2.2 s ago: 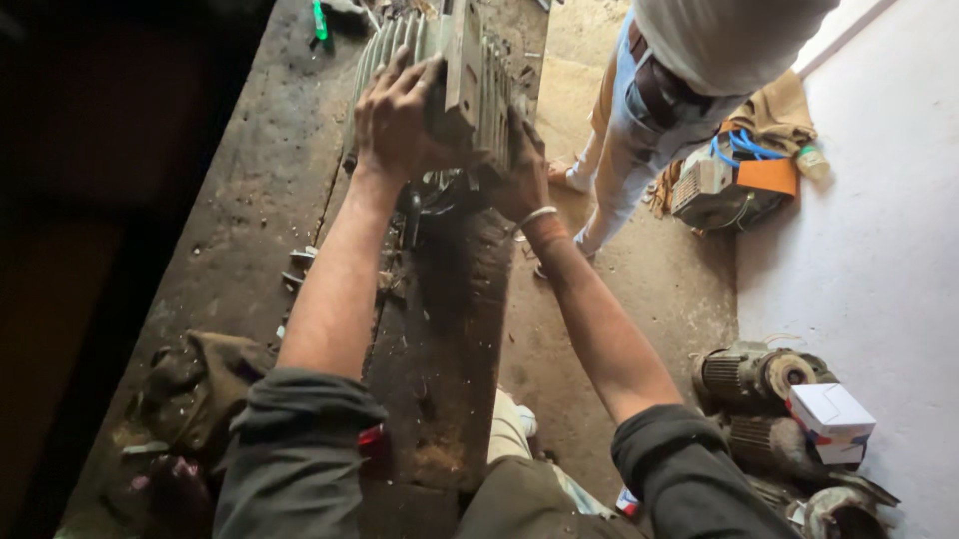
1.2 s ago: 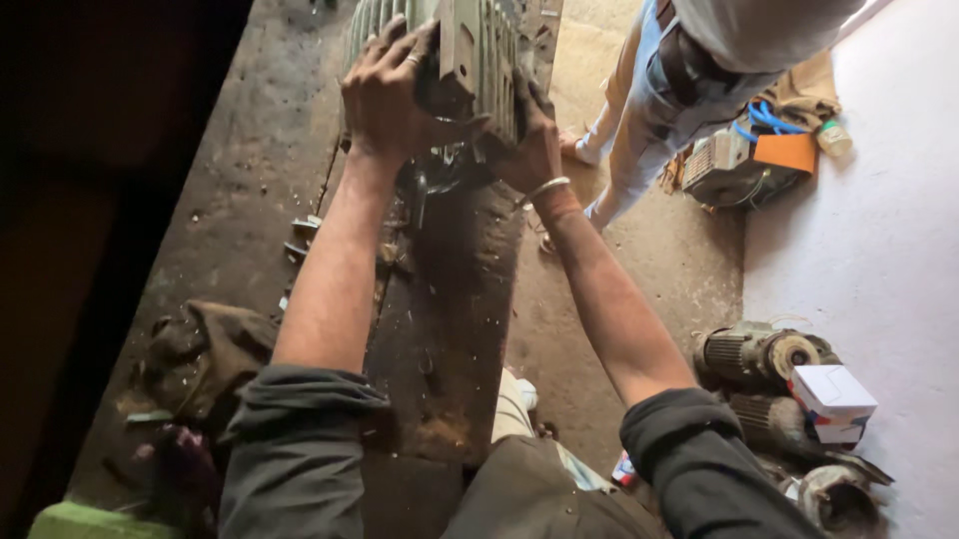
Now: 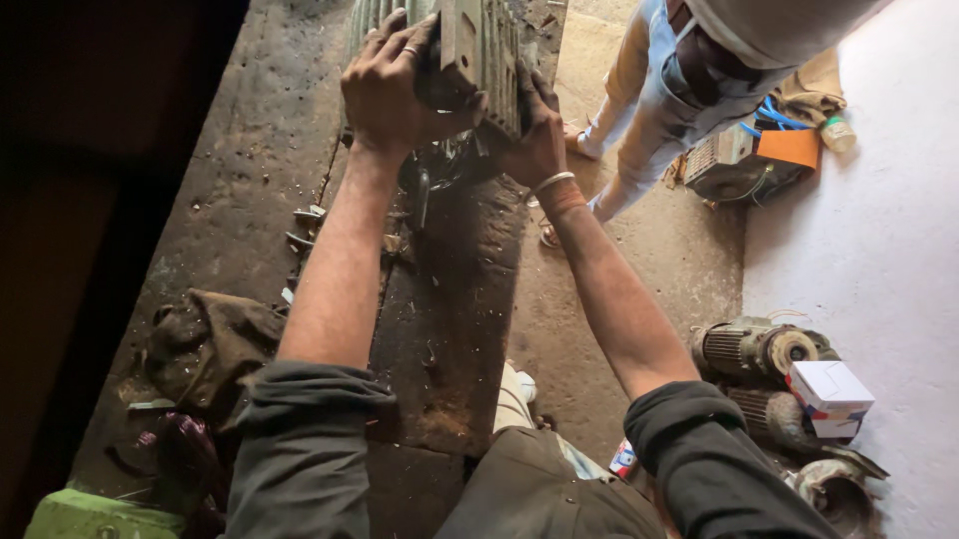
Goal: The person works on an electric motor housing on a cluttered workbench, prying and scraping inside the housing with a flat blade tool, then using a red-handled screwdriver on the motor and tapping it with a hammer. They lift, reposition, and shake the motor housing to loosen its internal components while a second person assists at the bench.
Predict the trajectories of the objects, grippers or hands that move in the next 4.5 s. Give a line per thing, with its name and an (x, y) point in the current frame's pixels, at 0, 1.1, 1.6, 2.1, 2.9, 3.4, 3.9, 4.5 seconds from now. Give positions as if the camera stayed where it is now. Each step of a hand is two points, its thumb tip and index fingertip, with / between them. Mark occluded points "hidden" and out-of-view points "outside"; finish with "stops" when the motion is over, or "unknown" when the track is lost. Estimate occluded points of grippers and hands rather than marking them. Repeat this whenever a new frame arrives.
grey-green finned motor housing: (441, 57) (439, 64) (438, 59) (438, 71) (440, 62) (432, 56) (426, 62) (412, 74)
left hand: (480, 93)/(428, 19) (473, 92)/(430, 32) (476, 95)/(433, 34) (473, 91)/(432, 34) (461, 101)/(418, 45) (462, 102)/(421, 40) (455, 104)/(411, 47) (453, 114)/(409, 62)
right hand: (481, 117)/(524, 63) (479, 120)/(519, 63) (475, 128)/(509, 69) (477, 123)/(523, 63) (469, 131)/(508, 67) (475, 129)/(519, 60) (469, 131)/(512, 69) (457, 149)/(497, 78)

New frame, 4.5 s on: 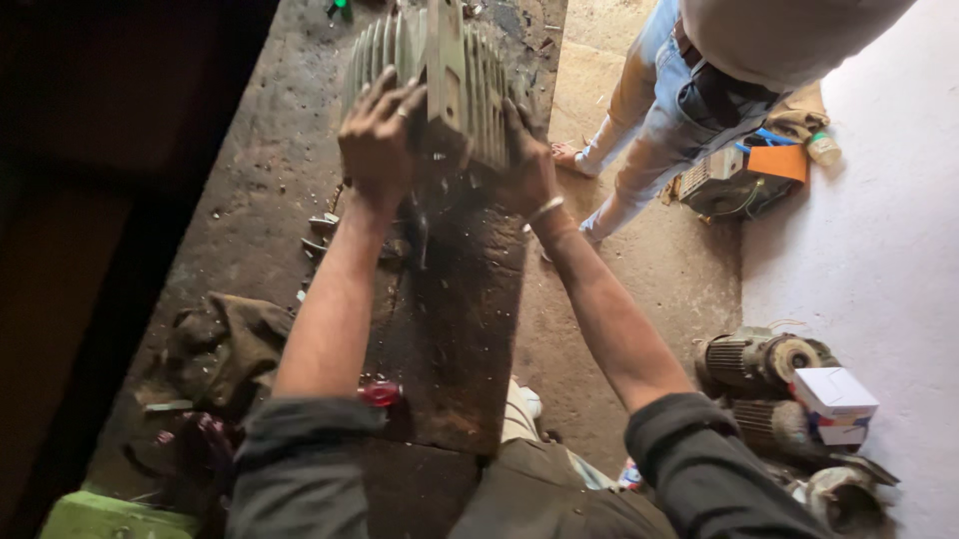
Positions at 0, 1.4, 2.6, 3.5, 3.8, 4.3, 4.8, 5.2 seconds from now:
grey-green finned motor housing: (430, 87) (432, 84) (440, 99) (450, 119) (440, 104) (443, 110) (441, 118) (433, 140)
left hand: (468, 123)/(428, 76) (469, 128)/(424, 75) (465, 135)/(427, 86) (472, 138)/(433, 90) (467, 136)/(424, 89) (469, 146)/(422, 100) (466, 145)/(426, 100) (463, 155)/(412, 110)
right hand: (470, 157)/(508, 90) (470, 159)/(494, 112) (479, 166)/(515, 106) (479, 174)/(499, 135) (477, 162)/(517, 110) (474, 170)/(509, 117) (478, 169)/(512, 117) (466, 185)/(488, 141)

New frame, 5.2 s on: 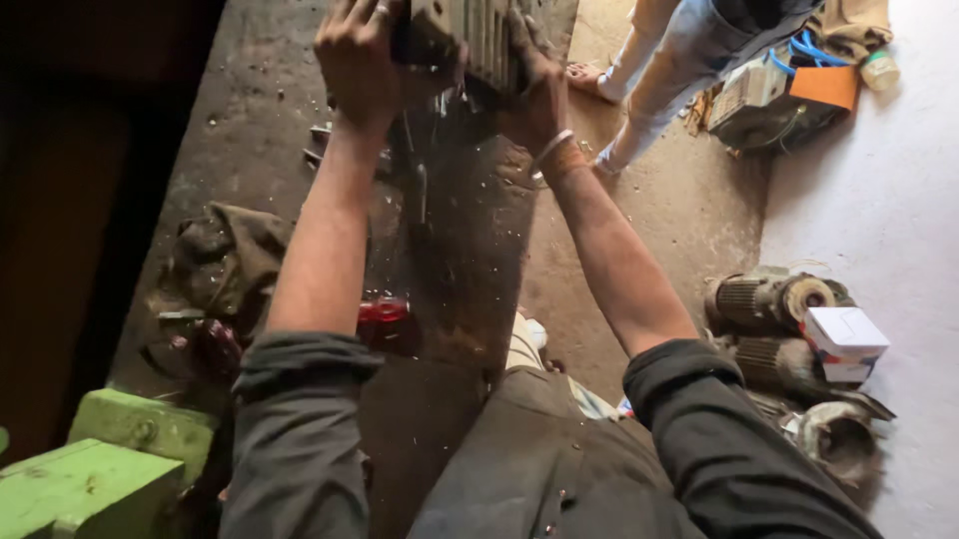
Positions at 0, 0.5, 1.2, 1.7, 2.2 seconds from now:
grey-green finned motor housing: (432, 33) (446, 26) (439, 37) (440, 58) (442, 41)
left hand: (463, 50)/outside (468, 45)/outside (444, 57)/(414, 13) (462, 74)/(418, 13) (418, 46)/(414, 8)
right hand: (467, 89)/(492, 36) (472, 87)/(509, 27) (467, 105)/(506, 42) (482, 167)/(494, 154) (417, 159)/(402, 169)

